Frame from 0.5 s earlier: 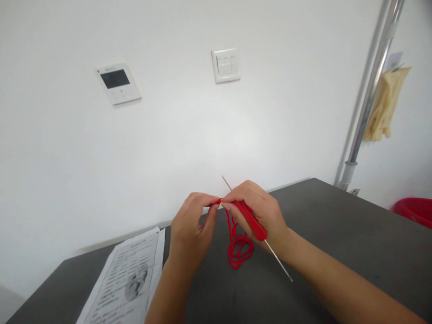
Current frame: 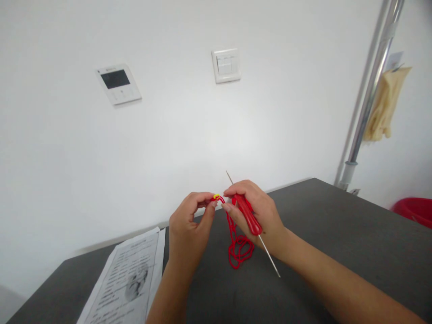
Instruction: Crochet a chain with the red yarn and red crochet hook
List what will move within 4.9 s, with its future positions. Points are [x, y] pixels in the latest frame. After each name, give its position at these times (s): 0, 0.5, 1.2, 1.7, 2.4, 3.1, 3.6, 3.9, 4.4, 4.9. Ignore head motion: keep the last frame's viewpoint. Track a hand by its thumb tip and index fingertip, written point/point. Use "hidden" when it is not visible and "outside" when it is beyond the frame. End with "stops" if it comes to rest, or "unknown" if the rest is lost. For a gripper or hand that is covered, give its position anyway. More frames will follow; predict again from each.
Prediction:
red-handled crochet hook: [248, 214] [241, 230] [256, 217] [249, 207] [252, 199] [251, 198] [255, 197] [256, 198] [255, 199] [249, 214]
yellow stitch marker: [217, 196] [209, 189] [205, 190] [221, 202] [215, 203] [217, 200] [220, 199] [220, 198] [219, 197] [225, 199]
left hand: [214, 201]/[216, 200] [212, 195]/[209, 195] [214, 197]/[209, 194] [221, 205]/[218, 204] [224, 207]/[224, 200] [223, 205]/[219, 209] [224, 204]/[222, 206] [225, 203]/[225, 198] [224, 202]/[222, 198] [217, 205]/[222, 204]
right hand: [226, 203]/[224, 198] [225, 211]/[220, 213] [231, 201]/[230, 202] [220, 206]/[223, 202] [223, 201]/[229, 199] [224, 205]/[229, 200] [226, 204]/[234, 199] [225, 202]/[232, 199] [227, 198]/[229, 199] [224, 202]/[227, 203]

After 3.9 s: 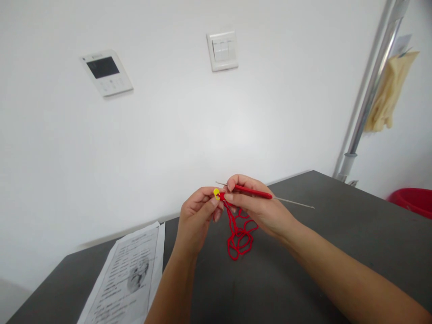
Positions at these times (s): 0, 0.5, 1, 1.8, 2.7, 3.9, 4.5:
red-handled crochet hook: [254, 192] [252, 193] [246, 208] [247, 223] [264, 188] [232, 196] [247, 194]
red yarn strand with crocheted end: [229, 212] [228, 212] [221, 215] [226, 218] [220, 223] [205, 212] [210, 215]
yellow stitch marker: [217, 193] [216, 191] [222, 193] [221, 201] [208, 209] [188, 197] [194, 199]
left hand: [222, 197]/[223, 193] [222, 197]/[219, 193] [215, 199]/[219, 198] [219, 195]/[222, 205] [216, 203]/[211, 216] [194, 192]/[192, 204] [201, 192]/[196, 207]
right hand: [222, 196]/[229, 193] [224, 192]/[227, 193] [221, 196]/[225, 197] [220, 205]/[213, 206] [244, 169]/[244, 195] [216, 205]/[222, 202] [231, 181]/[225, 175]

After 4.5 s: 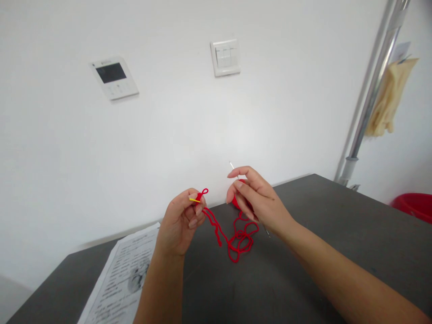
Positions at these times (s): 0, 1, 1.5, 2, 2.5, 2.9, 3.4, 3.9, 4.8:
red-handled crochet hook: [246, 196] [262, 191] [255, 211] [254, 209] [257, 188] [252, 191] [251, 190] [250, 190] [223, 175]
red yarn strand with crocheted end: [210, 215] [214, 221] [216, 221] [220, 221] [216, 214] [232, 207] [224, 218] [217, 221] [210, 197]
yellow stitch marker: [194, 200] [200, 206] [204, 203] [207, 204] [215, 192] [221, 206] [218, 211] [213, 214] [198, 201]
left hand: [202, 193]/[196, 207] [210, 199]/[206, 212] [211, 195]/[207, 210] [214, 193]/[214, 202] [220, 196]/[221, 206] [214, 192]/[219, 200] [226, 199]/[221, 200] [224, 195]/[215, 215] [201, 184]/[199, 198]
right hand: [231, 183]/[225, 177] [235, 185]/[239, 194] [225, 203]/[222, 202] [225, 204]/[212, 200] [229, 182]/[224, 181] [224, 190]/[220, 190] [225, 191]/[220, 190] [225, 196]/[224, 195] [214, 197]/[210, 213]

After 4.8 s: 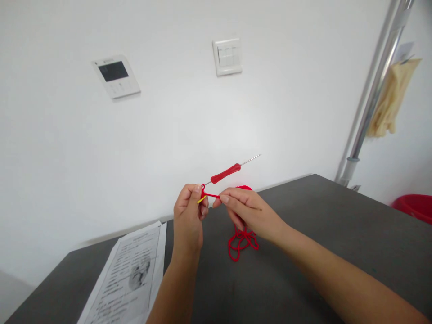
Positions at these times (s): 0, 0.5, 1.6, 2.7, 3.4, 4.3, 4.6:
red-handled crochet hook: [225, 174] [218, 170] [251, 197] [254, 208] [260, 210] [265, 209] [267, 207]
red yarn strand with crocheted end: [213, 196] [214, 201] [225, 211] [224, 217] [221, 216] [218, 214] [217, 212]
yellow stitch marker: [201, 200] [191, 199] [220, 204] [214, 208] [214, 208] [210, 192] [208, 190]
left hand: [205, 182]/[202, 196] [197, 181]/[194, 197] [221, 188]/[217, 203] [218, 198]/[216, 197] [217, 199]/[211, 197] [215, 196]/[209, 196] [215, 195]/[209, 194]
right hand: [217, 196]/[213, 211] [223, 202]/[225, 213] [237, 191]/[238, 198] [227, 204]/[223, 205] [227, 210]/[234, 213] [230, 209]/[229, 209] [232, 208]/[234, 207]

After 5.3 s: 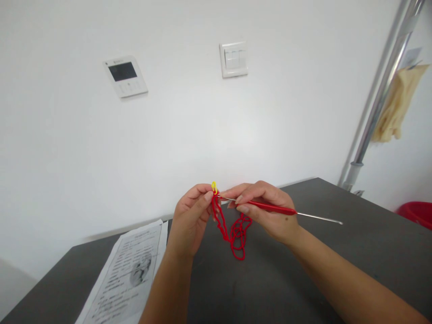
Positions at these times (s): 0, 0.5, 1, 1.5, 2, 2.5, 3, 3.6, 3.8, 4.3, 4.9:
red-handled crochet hook: [271, 207] [272, 204] [266, 204] [266, 201] [267, 193] [266, 196] [269, 200] [270, 207] [265, 212] [262, 208] [260, 205]
red yarn strand with crocheted end: [218, 211] [218, 212] [220, 212] [222, 212] [228, 207] [223, 208] [218, 209] [221, 207] [223, 209] [230, 214] [233, 212]
yellow stitch marker: [214, 187] [215, 187] [215, 192] [218, 199] [222, 190] [216, 184] [212, 184] [213, 187] [217, 189] [226, 193] [231, 192]
left hand: [217, 191]/[214, 191] [220, 195]/[217, 192] [221, 198]/[220, 192] [223, 197]/[219, 188] [215, 198]/[215, 190] [217, 192]/[215, 191] [216, 193]/[212, 191] [217, 194]/[212, 192] [220, 197]/[215, 193] [223, 199]/[225, 199] [222, 200]/[232, 203]
right hand: [237, 209]/[238, 209] [240, 208]/[241, 206] [232, 205]/[233, 203] [234, 198]/[237, 198] [237, 189]/[239, 189] [236, 192]/[239, 192] [240, 198]/[243, 197] [239, 200]/[234, 199] [233, 204]/[224, 201] [228, 199]/[231, 199] [231, 196]/[231, 201]

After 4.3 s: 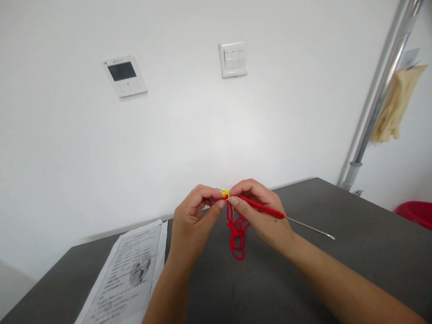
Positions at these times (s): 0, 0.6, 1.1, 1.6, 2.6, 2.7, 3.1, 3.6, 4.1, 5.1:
red-handled crochet hook: [261, 208] [260, 205] [256, 205] [260, 200] [260, 198] [261, 198] [259, 198] [256, 200] [249, 205] [257, 209]
red yarn strand with crocheted end: [229, 213] [232, 211] [227, 214] [234, 211] [232, 212] [233, 212] [229, 212] [227, 217] [222, 215] [213, 206]
yellow stitch marker: [225, 193] [230, 192] [226, 197] [232, 195] [231, 198] [232, 198] [230, 196] [226, 203] [241, 279] [241, 279]
left hand: [222, 199]/[224, 199] [222, 200]/[231, 203] [220, 199]/[224, 205] [225, 199]/[232, 204] [222, 198]/[229, 202] [223, 198]/[230, 202] [222, 198]/[229, 201] [219, 196]/[225, 199] [217, 194]/[220, 198] [204, 190]/[206, 189]
right hand: [227, 199]/[230, 198] [230, 195]/[231, 200] [227, 193]/[227, 205] [230, 188]/[233, 202] [230, 189]/[234, 203] [231, 189]/[235, 204] [229, 189]/[232, 201] [228, 197]/[231, 209] [222, 206]/[224, 211] [233, 204]/[224, 202]

